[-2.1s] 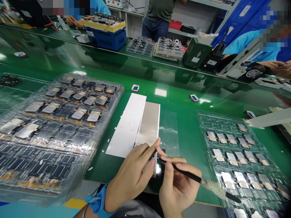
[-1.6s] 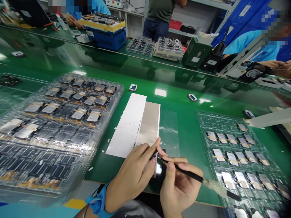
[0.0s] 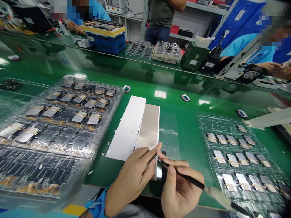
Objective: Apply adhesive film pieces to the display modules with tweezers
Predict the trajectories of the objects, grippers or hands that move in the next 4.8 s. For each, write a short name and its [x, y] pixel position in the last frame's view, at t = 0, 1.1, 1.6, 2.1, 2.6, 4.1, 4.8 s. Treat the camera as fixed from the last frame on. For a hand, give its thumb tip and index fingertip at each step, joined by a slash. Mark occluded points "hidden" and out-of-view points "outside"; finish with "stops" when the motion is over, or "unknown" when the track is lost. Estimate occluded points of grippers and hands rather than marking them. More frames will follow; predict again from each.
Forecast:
black tweezers with taped handle: [198, 183] hidden hidden hidden [215, 173] [199, 154] [194, 164]
silver display module with flex cable: [154, 159] hidden hidden hidden [235, 127] stops
silver display module with flex cable: [27, 134] [27, 134] [21, 134] [90, 147] [156, 160] hidden [152, 147]
left hand: [154, 160]/[163, 142] [14, 115]/[31, 111] [19, 138]/[26, 135] [98, 170]/[96, 172] [152, 161]/[150, 167] [160, 164]/[165, 167] [154, 149]/[161, 138]

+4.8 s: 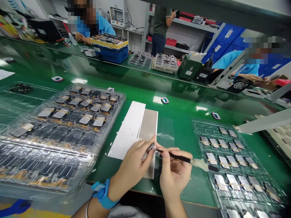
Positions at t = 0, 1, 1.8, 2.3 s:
black tweezers with taped handle: [186, 159] [184, 163] stops

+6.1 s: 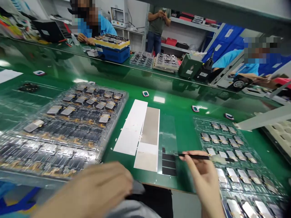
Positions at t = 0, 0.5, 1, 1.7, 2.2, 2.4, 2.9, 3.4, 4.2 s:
black tweezers with taped handle: [204, 157] [187, 149] [193, 149] [193, 163] [189, 162] stops
right hand: [188, 155]/[191, 153] [175, 148]/[177, 147] [181, 148]/[184, 148] [174, 155]/[178, 157] [170, 154]/[175, 155] stops

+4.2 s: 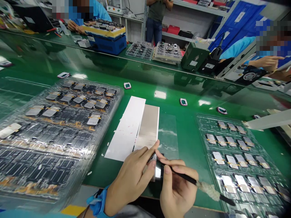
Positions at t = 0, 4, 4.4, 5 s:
black tweezers with taped handle: [193, 181] hidden [201, 160] [190, 156]
silver display module with flex cable: [152, 157] [214, 125] stops
silver display module with flex cable: [10, 130] outside [74, 193] [128, 175]
left hand: [153, 160]/[160, 141] [17, 126]/[5, 128] [86, 184]/[90, 182] [163, 177]/[169, 174]

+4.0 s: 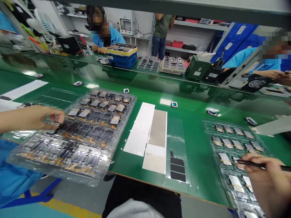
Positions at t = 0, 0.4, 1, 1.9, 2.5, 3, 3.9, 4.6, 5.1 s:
black tweezers with taped handle: hidden [205, 154] [196, 153] [212, 171] [203, 169] [202, 168] [201, 167] [201, 169] [201, 169]
silver display module with flex cable: [53, 127] [127, 150] [149, 154] [167, 157] [166, 154] stops
left hand: [66, 122]/[57, 124] [119, 161]/[123, 159] [173, 170]/[178, 168] [167, 158]/[171, 157] [167, 157]/[173, 144] stops

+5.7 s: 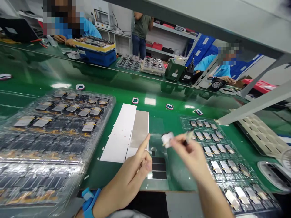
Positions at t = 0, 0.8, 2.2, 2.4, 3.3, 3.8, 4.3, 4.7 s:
black tweezers with taped handle: [186, 140] [196, 118] [173, 147] [173, 147] [172, 151] [179, 159] [176, 161] [175, 160]
silver display module with flex cable: [167, 140] hidden [183, 120] stops
silver display module with flex cable: [89, 127] [87, 126] hidden hidden [147, 152] [145, 153] [145, 151] [145, 150]
left hand: [148, 159]/[150, 136] [86, 125]/[93, 119] [155, 169]/[158, 169] [154, 169]/[158, 168] [144, 153]/[142, 160] [147, 154]/[152, 154] [146, 154]/[152, 138] [145, 153]/[152, 137]
right hand: [171, 137]/[172, 142] [192, 113]/[194, 116] [161, 148]/[165, 147] [161, 148]/[165, 147] [165, 152]/[168, 151] [160, 155]/[165, 156] [157, 155]/[162, 156] [157, 154]/[162, 155]

